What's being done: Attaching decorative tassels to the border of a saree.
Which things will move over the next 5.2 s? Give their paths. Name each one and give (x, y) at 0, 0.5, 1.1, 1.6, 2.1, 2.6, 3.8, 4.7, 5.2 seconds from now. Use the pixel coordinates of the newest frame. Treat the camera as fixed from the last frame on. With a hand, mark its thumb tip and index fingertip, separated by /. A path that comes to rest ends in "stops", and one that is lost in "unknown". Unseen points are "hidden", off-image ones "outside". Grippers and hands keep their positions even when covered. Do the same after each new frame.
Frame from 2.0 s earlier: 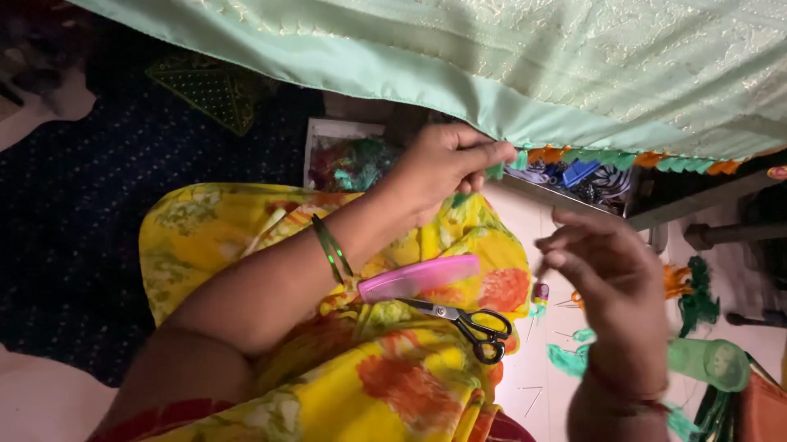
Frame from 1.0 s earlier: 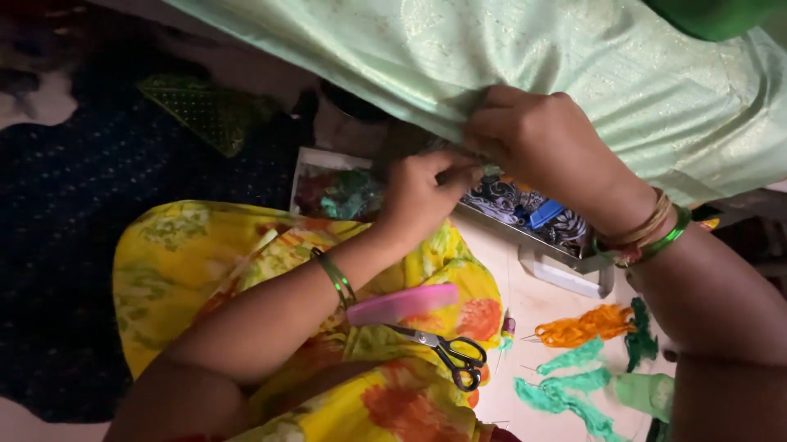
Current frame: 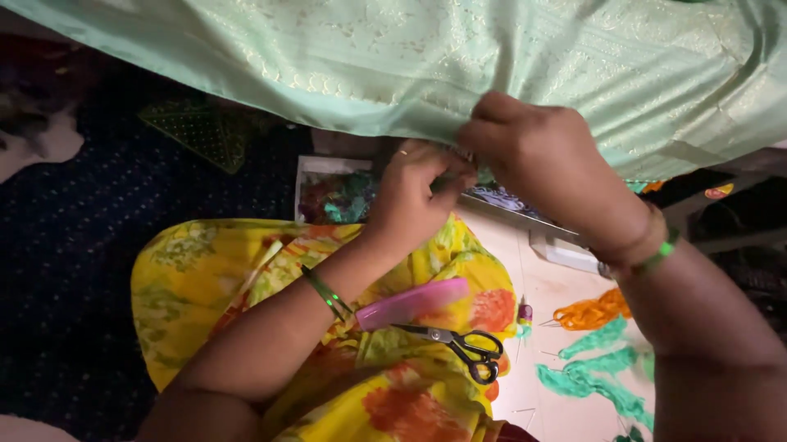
green silk thread bundle on a needle: (458, 195) (439, 211) (454, 204) (467, 198) (458, 216) hidden (473, 195) (458, 210) (456, 206)
left hand: (467, 179)/(464, 174) (459, 187)/(462, 181) (460, 186)/(467, 175) (466, 194)/(457, 187) (469, 194)/(458, 188) (471, 203)/(467, 197) (453, 215)/(456, 208) (454, 195)/(458, 189) (455, 176)/(449, 181)
right hand: (485, 157)/(469, 145) (484, 191)/(490, 182) (475, 159)/(470, 149) (485, 187)/(482, 187) (478, 186)/(473, 184) (479, 192)/(489, 189) (496, 173)/(495, 173) (484, 197)/(488, 191) (506, 196)/(490, 184)

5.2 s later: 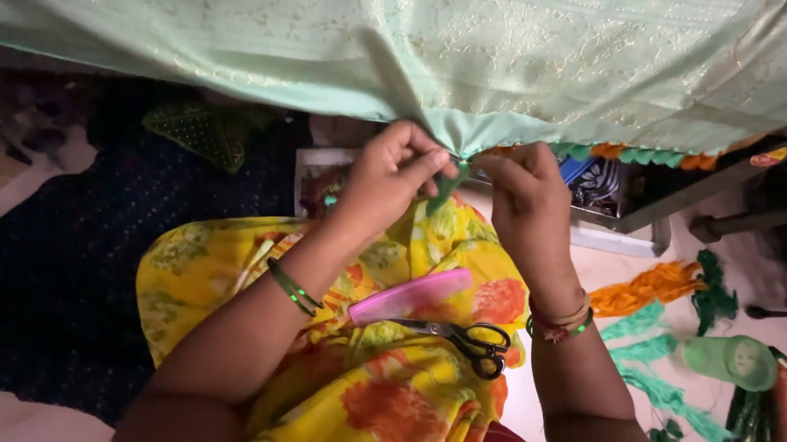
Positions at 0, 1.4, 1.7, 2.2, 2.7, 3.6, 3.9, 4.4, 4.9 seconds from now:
black-handled scissors: (448, 330) (448, 330) (448, 330) (448, 330) (494, 358) (520, 251) (553, 250) (520, 170) (527, 196)
green silk thread bundle on a needle: (446, 188) (461, 191) (456, 208) (438, 169) (448, 152) (439, 140) (431, 168) (440, 149) (423, 187)
left hand: (444, 155)/(438, 161) (460, 175)/(443, 173) (443, 155)/(439, 153) (435, 187)/(430, 184) (451, 169)/(441, 169) (428, 145)/(423, 141) (452, 132)/(448, 143) (440, 154)/(444, 160) (428, 161)/(419, 173)
right hand: (502, 173)/(482, 161) (495, 179)/(500, 175) (495, 175)/(509, 180) (462, 299)/(456, 291) (507, 393)/(503, 372) (530, 309)/(535, 302) (563, 307)/(572, 298) (536, 230)/(567, 191) (541, 246)/(568, 224)

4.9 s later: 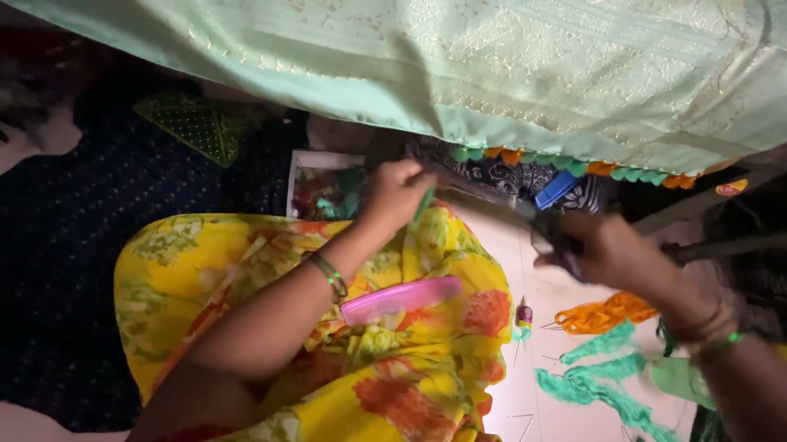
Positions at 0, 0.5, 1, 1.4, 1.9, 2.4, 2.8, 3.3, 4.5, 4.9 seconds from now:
black-handled scissors: (526, 216) (429, 346) stops
green silk thread bundle on a needle: (425, 201) (420, 208) (456, 192) (486, 239) (456, 226) (438, 205) (439, 220) (431, 218) (461, 213) (463, 207)
left hand: (432, 177)/(421, 188) (424, 180)/(439, 188) (439, 185)/(439, 161) (458, 166)/(466, 180) (464, 167)/(470, 180) (443, 182)/(446, 183) (451, 188)/(457, 192) (456, 182)/(457, 203) (466, 179)/(485, 186) (468, 175)/(484, 193)
right hand: (537, 264)/(562, 245) (448, 302)/(432, 276) (483, 186)/(488, 181) (517, 222)/(521, 220) (482, 214)/(483, 206) (462, 201)/(458, 193) (467, 202)/(462, 200) (455, 197)/(450, 197) (521, 175)/(527, 178) (518, 171)/(526, 175)

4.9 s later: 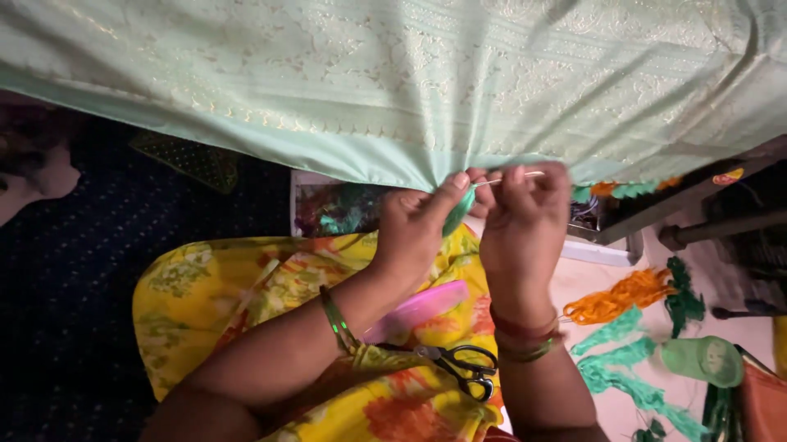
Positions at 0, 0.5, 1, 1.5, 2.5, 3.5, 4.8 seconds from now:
green silk thread bundle on a needle: (460, 210) (450, 214) (609, 177) (455, 243) (450, 257) (428, 225) (438, 219)
left hand: (462, 178)/(479, 194) (462, 169)/(481, 171) (440, 166)/(456, 177) (411, 263)/(422, 246) (405, 286)/(392, 287) (446, 184)/(448, 187) (456, 179)/(464, 198)
right hand: (512, 170)/(521, 174) (518, 158)/(526, 160) (768, 153)/(733, 139) (527, 220)/(539, 223) (529, 231)/(539, 235) (459, 203)/(455, 201) (494, 181)/(502, 179)

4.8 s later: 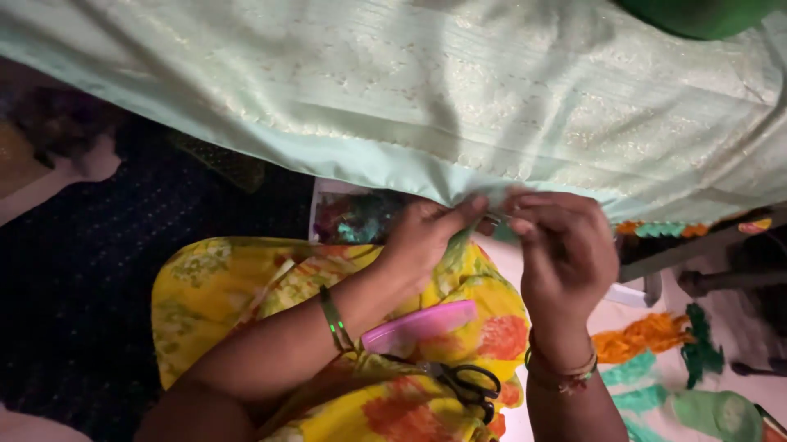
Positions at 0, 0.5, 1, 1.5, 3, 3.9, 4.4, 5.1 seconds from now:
pink plastic comb: (419, 327) (419, 327) (419, 327) (419, 327) (419, 327) (419, 327) (419, 327) (478, 279)
green silk thread bundle on a needle: (459, 243) (465, 234) (523, 195) (465, 253) (481, 246) (464, 231) (456, 233) (446, 235)
left hand: (479, 205)/(485, 224) (472, 200)/(492, 211) (466, 202)/(470, 225) (468, 231)/(474, 230) (457, 222)/(463, 217) (457, 231)/(464, 229) (461, 217)/(462, 199) (463, 216)/(459, 229)
right hand: (519, 213)/(528, 212) (532, 186)/(538, 188) (648, 177)/(671, 186) (503, 305)/(475, 297) (489, 241)/(463, 235) (482, 215)/(458, 200) (462, 240)/(475, 250) (512, 277)/(495, 271)

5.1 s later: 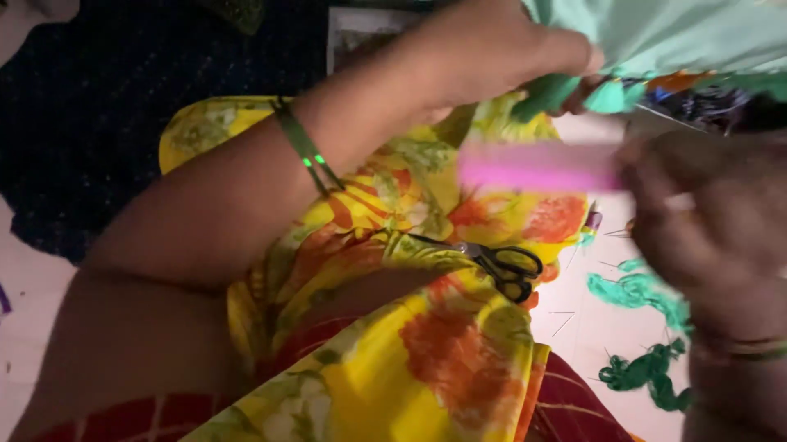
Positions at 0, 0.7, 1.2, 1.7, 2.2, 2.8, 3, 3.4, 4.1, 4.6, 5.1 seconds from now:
pink plastic comb: (603, 169) (653, 148) (659, 152) (693, 140) (672, 133) (666, 143) (673, 122) (685, 108) (648, 156) (669, 175) (633, 174)
green silk thread bundle on a needle: (547, 96) (538, 95) (547, 94) (533, 115) (540, 89) (537, 84) (537, 76) (526, 99) (535, 88) (532, 97) (528, 100)
left hand: (590, 62)/(570, 86) (583, 49)/(579, 78) (588, 49)/(585, 77) (589, 45)/(583, 72) (584, 47)/(578, 68) (579, 33)/(575, 63) (572, 40)/(554, 60) (575, 33)/(555, 57) (573, 36)/(563, 66) (579, 40)/(576, 73) (570, 41)/(566, 73)
right hand: (645, 169)/(625, 158) (696, 153)/(683, 119) (647, 154)/(635, 132) (727, 139)/(713, 122) (677, 139)/(642, 107) (662, 145)/(664, 138) (676, 132)/(638, 89) (684, 109)/(645, 69) (624, 167)/(607, 147) (666, 198)/(675, 189) (624, 184)/(594, 177)

